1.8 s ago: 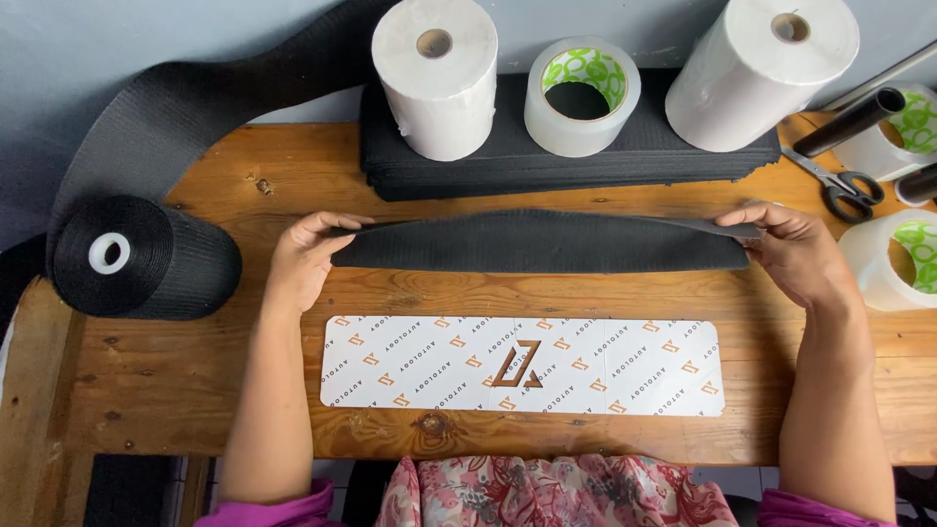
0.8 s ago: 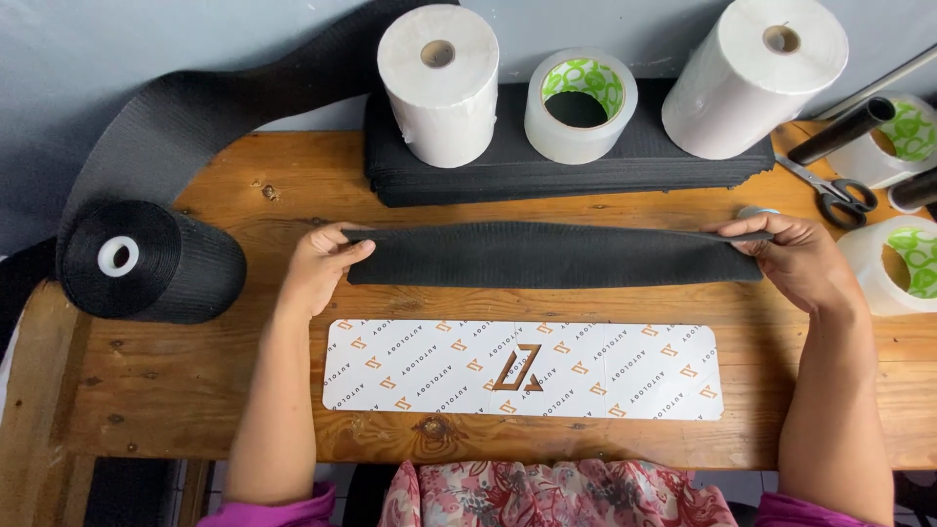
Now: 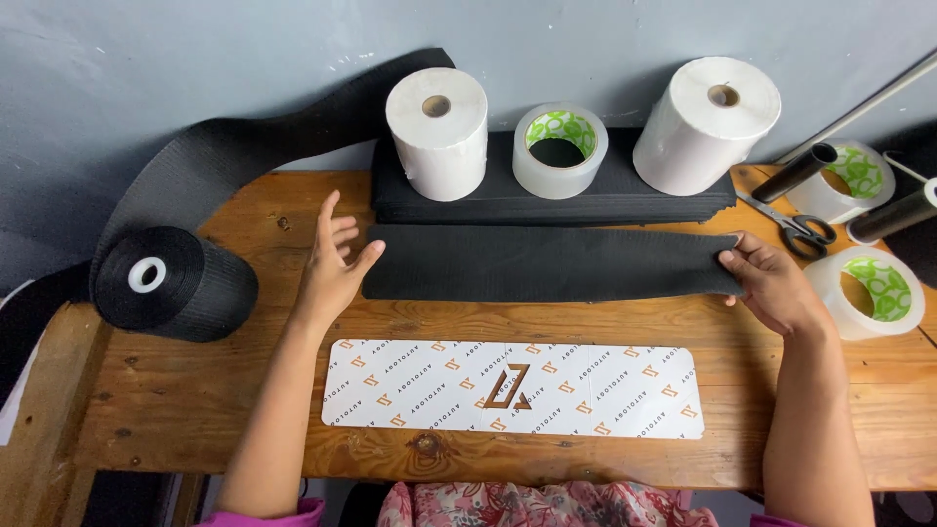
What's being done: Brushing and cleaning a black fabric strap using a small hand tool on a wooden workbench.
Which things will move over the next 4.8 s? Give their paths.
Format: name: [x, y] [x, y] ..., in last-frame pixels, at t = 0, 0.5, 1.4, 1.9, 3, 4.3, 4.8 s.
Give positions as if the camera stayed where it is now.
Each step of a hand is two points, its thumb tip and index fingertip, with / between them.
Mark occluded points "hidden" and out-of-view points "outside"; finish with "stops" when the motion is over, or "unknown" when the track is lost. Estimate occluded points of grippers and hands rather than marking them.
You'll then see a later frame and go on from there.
cut black fabric strap: [548, 263] [543, 277] [584, 283] [529, 280] [554, 284] [544, 272] [564, 264]
clear tape roll with green core: [559, 149] [559, 149] [607, 198] [530, 377] stops
larger white label roll: [707, 126] [707, 126] [707, 126] [707, 126] [722, 119] [374, 356] [372, 355]
left hand: [379, 244]/[335, 194] [588, 210]/[586, 143] [635, 265]/[611, 237] [521, 433]/[520, 416] [751, 160]/[729, 58] [375, 417]/[318, 315] [389, 230]/[340, 141]
right hand: [720, 256]/[723, 260] [705, 261]/[700, 266] [688, 263]/[706, 247] [684, 265]/[700, 255] [685, 255]/[696, 258] [718, 242]/[717, 253] [771, 232]/[768, 237]

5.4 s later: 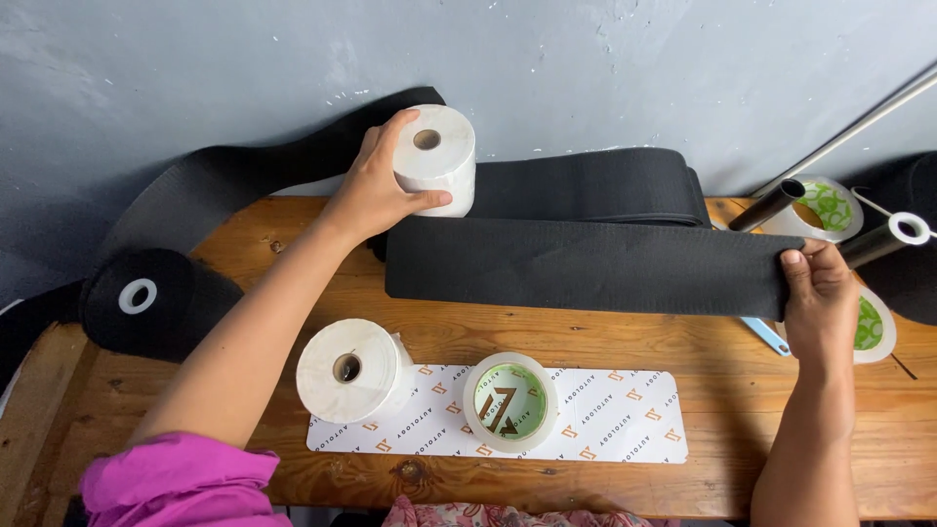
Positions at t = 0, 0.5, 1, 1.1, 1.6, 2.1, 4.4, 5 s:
cut black fabric strap: [591, 266] [662, 258] [690, 211] [688, 201] [659, 209] [660, 210] [652, 191] [553, 214]
white label roll: [433, 161] [429, 163] [423, 162] [418, 159] [370, 168] [288, 247] [292, 262] [292, 262]
left hand: [445, 204]/[416, 115] [436, 198]/[413, 112] [430, 199]/[402, 111] [425, 195]/[394, 108] [377, 209]/[334, 120] [299, 281]/[248, 211] [409, 228]/[401, 184] [409, 202]/[405, 179]
right hand: [791, 251]/[786, 253] [899, 266]/[899, 264] [915, 216]/[910, 216] [904, 196]/[901, 199] [863, 181]/[856, 186] [863, 181]/[861, 183] [862, 225]/[870, 200] [737, 155]/[732, 163]

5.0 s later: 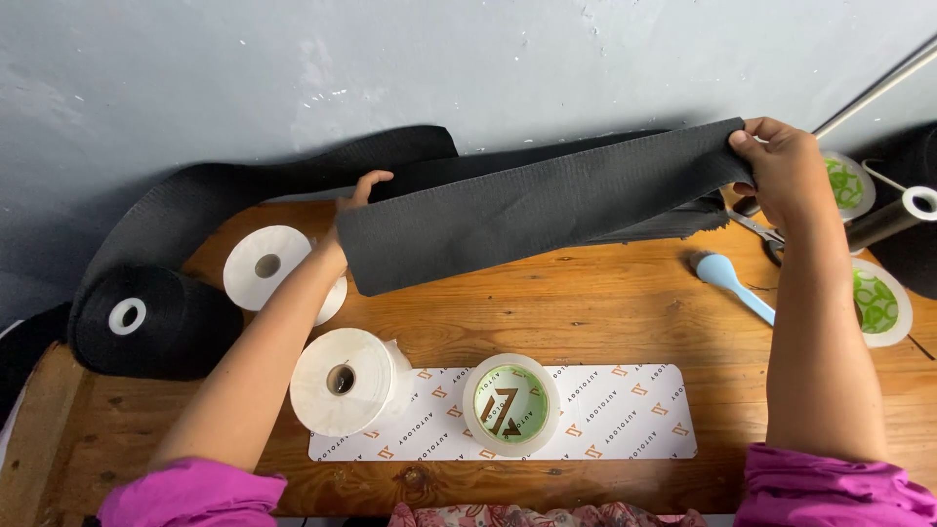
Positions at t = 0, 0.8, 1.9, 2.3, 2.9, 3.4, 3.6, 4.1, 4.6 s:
cut black fabric strap: [545, 205] [534, 174] [528, 181] stops
left hand: [395, 202]/[390, 177] [414, 216]/[399, 189] [426, 204]/[381, 181] [396, 207]/[354, 172] [442, 243]/[453, 183] [446, 239]/[433, 166] [446, 241]/[429, 168] [368, 169]/[356, 153] [370, 161]/[354, 151]
right hand: [734, 134]/[729, 142] [715, 141]/[712, 151] [587, 185]/[590, 152] [554, 213]/[549, 179] [555, 225]/[556, 178] [567, 228]/[578, 169] stops

